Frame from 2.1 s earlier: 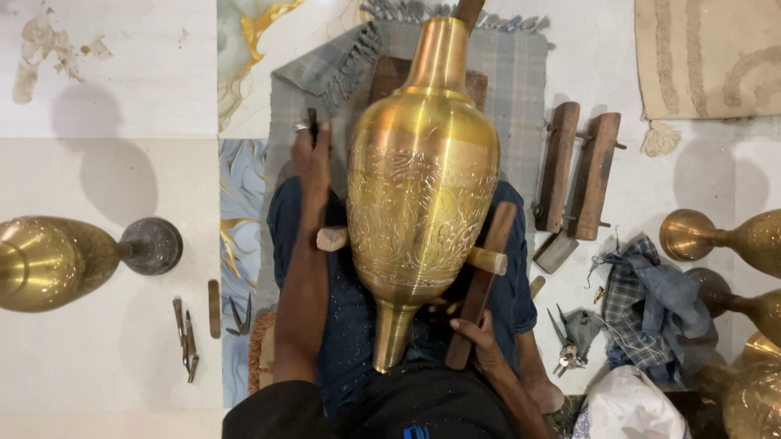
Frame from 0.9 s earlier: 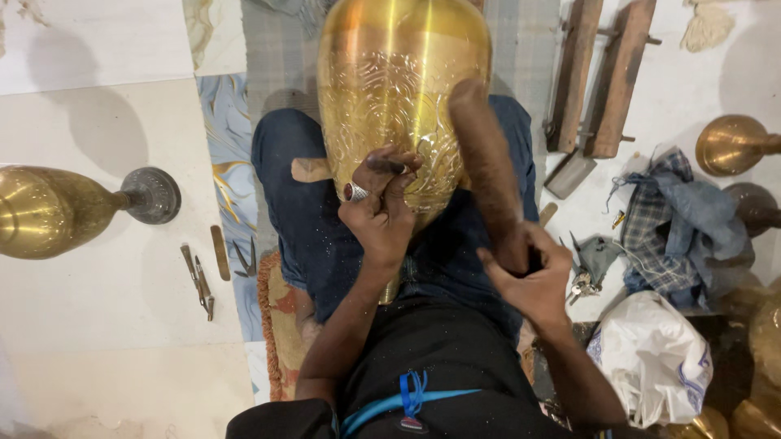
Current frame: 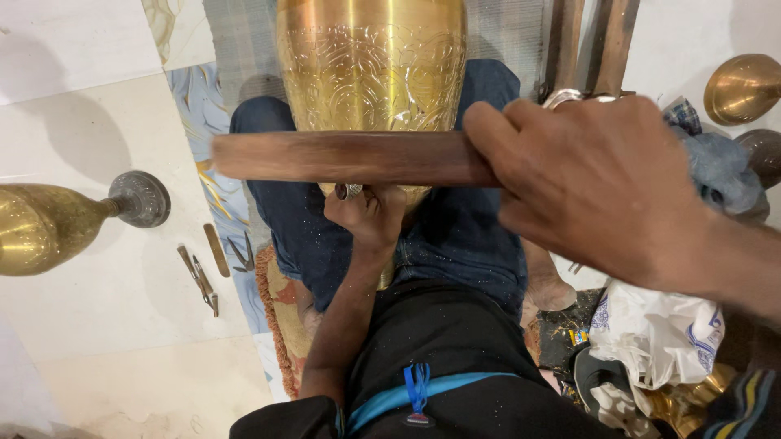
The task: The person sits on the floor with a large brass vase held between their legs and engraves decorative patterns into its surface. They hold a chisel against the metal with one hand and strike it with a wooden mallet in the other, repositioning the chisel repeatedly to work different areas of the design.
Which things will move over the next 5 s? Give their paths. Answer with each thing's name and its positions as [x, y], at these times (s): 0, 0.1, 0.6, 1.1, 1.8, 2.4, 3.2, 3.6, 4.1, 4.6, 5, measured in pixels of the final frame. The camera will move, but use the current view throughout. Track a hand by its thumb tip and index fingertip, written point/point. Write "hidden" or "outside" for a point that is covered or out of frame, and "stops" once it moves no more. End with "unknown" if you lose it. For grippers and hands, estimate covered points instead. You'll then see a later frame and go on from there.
wooden mallet stick: [372, 159] [342, 150] [351, 162] [343, 144] [343, 151] [349, 155] [357, 153] [329, 137] [306, 126] [357, 148] [291, 126]
left hand: [378, 171]/[379, 170] [366, 168]/[371, 158] [376, 171]/[374, 163] [370, 174]/[377, 171] [368, 174]/[370, 154] [370, 175]/[377, 178] [370, 176]/[376, 183] [372, 170]/[372, 155] [372, 170]/[373, 157] [367, 179]/[364, 149] [369, 171]/[374, 165]
right hand: [516, 174]/[524, 149] [509, 174]/[513, 150] [480, 170]/[481, 143] [480, 152]/[481, 135] [485, 171]/[484, 143] [491, 181]/[488, 149] [492, 188]/[494, 152] [486, 179]/[487, 143] [470, 175]/[478, 132] [488, 182]/[486, 144] [472, 182]/[481, 136]

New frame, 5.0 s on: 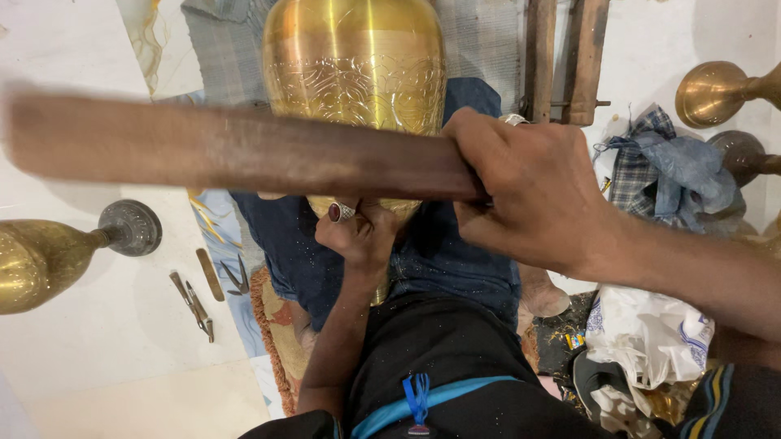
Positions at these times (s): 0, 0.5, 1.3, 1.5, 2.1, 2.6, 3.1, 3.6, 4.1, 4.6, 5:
wooden mallet stick: [281, 151] [340, 183] [329, 190] [347, 184] [541, 96] [440, 133] [342, 176] [384, 122] [374, 163] [369, 157] [382, 156]
small metal chisel: hidden hidden hidden hidden [358, 167] [376, 183] [381, 179] [385, 175] hidden hidden hidden
left hand: [360, 189]/[364, 183] [358, 192]/[364, 193] [395, 196]/[369, 191] [362, 196]/[363, 189] [375, 177]/[380, 171] [368, 189]/[366, 165] [371, 199]/[371, 188] [366, 202]/[376, 159] [364, 198]/[372, 187] [375, 209]/[374, 195] [370, 200]/[380, 178]
right hand: [460, 196]/[466, 153] [470, 197]/[464, 160] [462, 198]/[462, 175] [463, 200]/[459, 164] [486, 194]/[501, 183] [488, 213]/[503, 174] [474, 210]/[486, 172] [478, 199]/[486, 152] [497, 203]/[499, 164] [492, 203]/[487, 159] [500, 200]/[506, 161]

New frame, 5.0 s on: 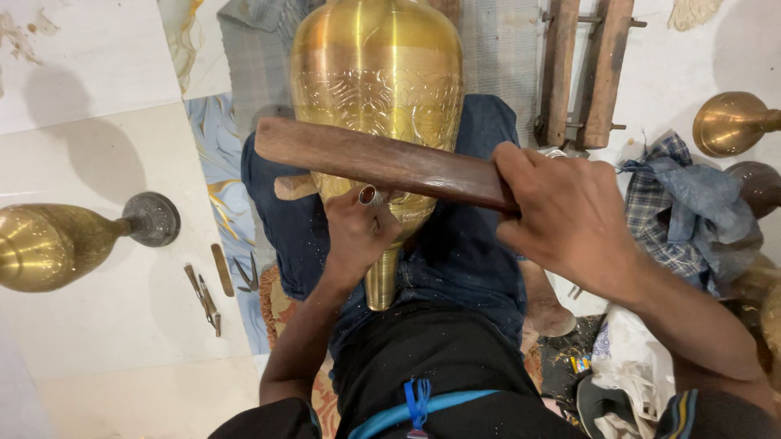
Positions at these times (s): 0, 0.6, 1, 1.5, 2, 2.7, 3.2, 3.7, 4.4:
wooden mallet stick: [397, 165] [394, 119] [402, 114] [404, 108] [408, 121] [417, 113] [433, 94] [427, 108] [411, 158]
left hand: [382, 207]/[393, 187] [382, 211]/[393, 173] [377, 212]/[395, 174] [378, 212]/[395, 180] [383, 208]/[397, 178] [379, 208]/[397, 165] [383, 217]/[388, 203] [381, 211]/[400, 172] [389, 218]/[392, 200]
right hand: [509, 215]/[517, 177] [498, 206]/[511, 171] [502, 211]/[516, 178] [499, 208]/[512, 176] [501, 202]/[514, 169] [503, 210]/[515, 181] [493, 188]/[512, 167] [497, 201]/[513, 180] [507, 223]/[503, 184]

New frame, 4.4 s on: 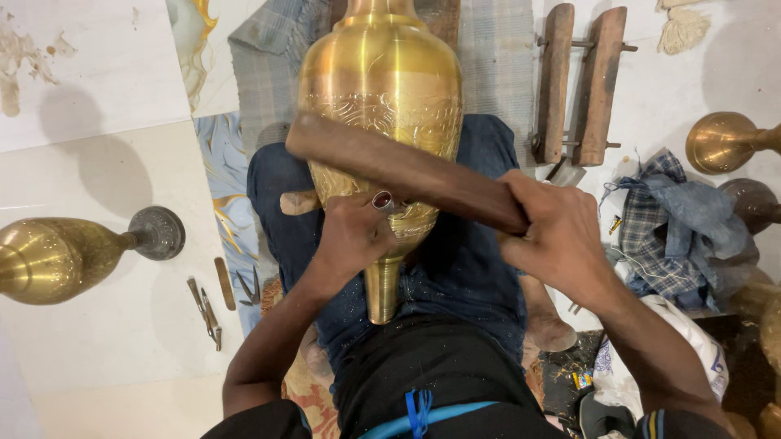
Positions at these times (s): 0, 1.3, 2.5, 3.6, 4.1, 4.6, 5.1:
wooden mallet stick: [412, 174] [449, 113] [418, 172] [471, 175] [492, 169] [524, 157] [496, 169]
small metal chisel: hidden [420, 189] hidden [434, 193] [452, 189] stops
left hand: [390, 232]/[393, 215] [385, 223]/[405, 179] [389, 225]/[409, 196] [406, 223]/[438, 181] [400, 210]/[447, 174] [403, 210]/[452, 170] [407, 211]/[432, 193]
right hand: [506, 238]/[501, 199] [492, 213]/[517, 193] [502, 235]/[503, 197] [521, 238]/[529, 218] [519, 233]/[530, 219] [513, 230]/[526, 212] [515, 232]/[529, 224]

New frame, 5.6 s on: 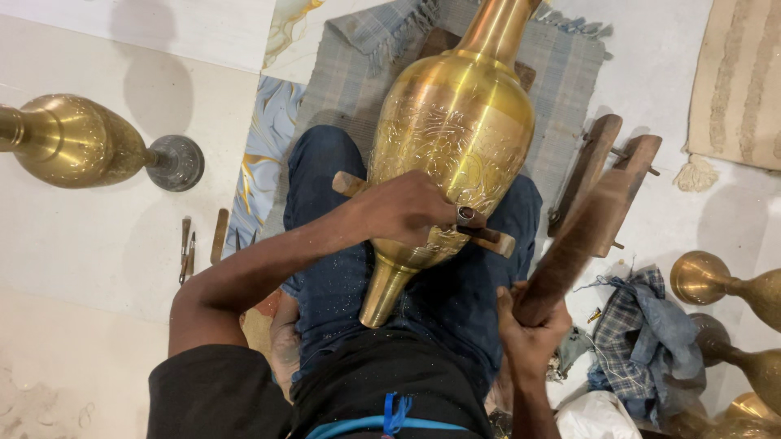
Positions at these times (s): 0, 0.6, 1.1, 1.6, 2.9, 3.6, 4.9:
wooden mallet stick: [571, 250] [553, 252] [535, 265] [509, 267] [397, 195] [384, 192] [370, 179]
small metal chisel: [480, 233] [478, 238] [476, 232] [410, 169] hidden hidden hidden
left hand: [421, 227]/[455, 219] [428, 226]/[438, 220] [423, 224]/[440, 221] [424, 196]/[423, 160] [400, 214]/[402, 201] [399, 223]/[396, 215] [401, 210]/[404, 198]
right hand: [508, 289]/[525, 286] [498, 297]/[515, 290] [489, 300]/[508, 297] [453, 311]/[469, 309] [498, 268]/[504, 216] [480, 234]/[493, 226] [484, 245]/[476, 203]

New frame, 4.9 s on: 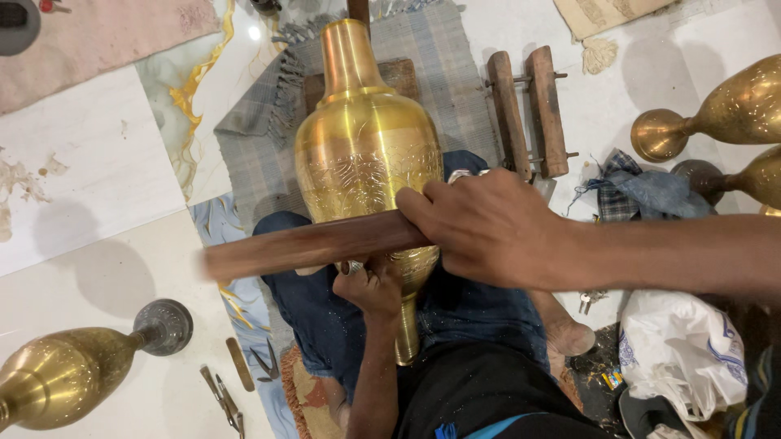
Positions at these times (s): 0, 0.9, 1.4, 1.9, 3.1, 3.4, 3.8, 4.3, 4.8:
wooden mallet stick: [330, 243] [327, 230] [326, 218] [349, 234] [352, 234] [324, 222] [358, 232] [357, 234] [324, 214]
left hand: [376, 243]/[373, 232] [371, 251]/[376, 233] [368, 252]/[367, 226] [372, 252]/[376, 231] [376, 255]/[382, 232] [375, 248]/[378, 236] [378, 251]/[387, 241] [377, 252]/[384, 234] [371, 252]/[372, 225]
right hand: [459, 234]/[429, 205] [455, 231]/[438, 206] [462, 241]/[447, 201] [471, 230]/[448, 201] [463, 234]/[435, 201] [458, 242]/[442, 200] stops

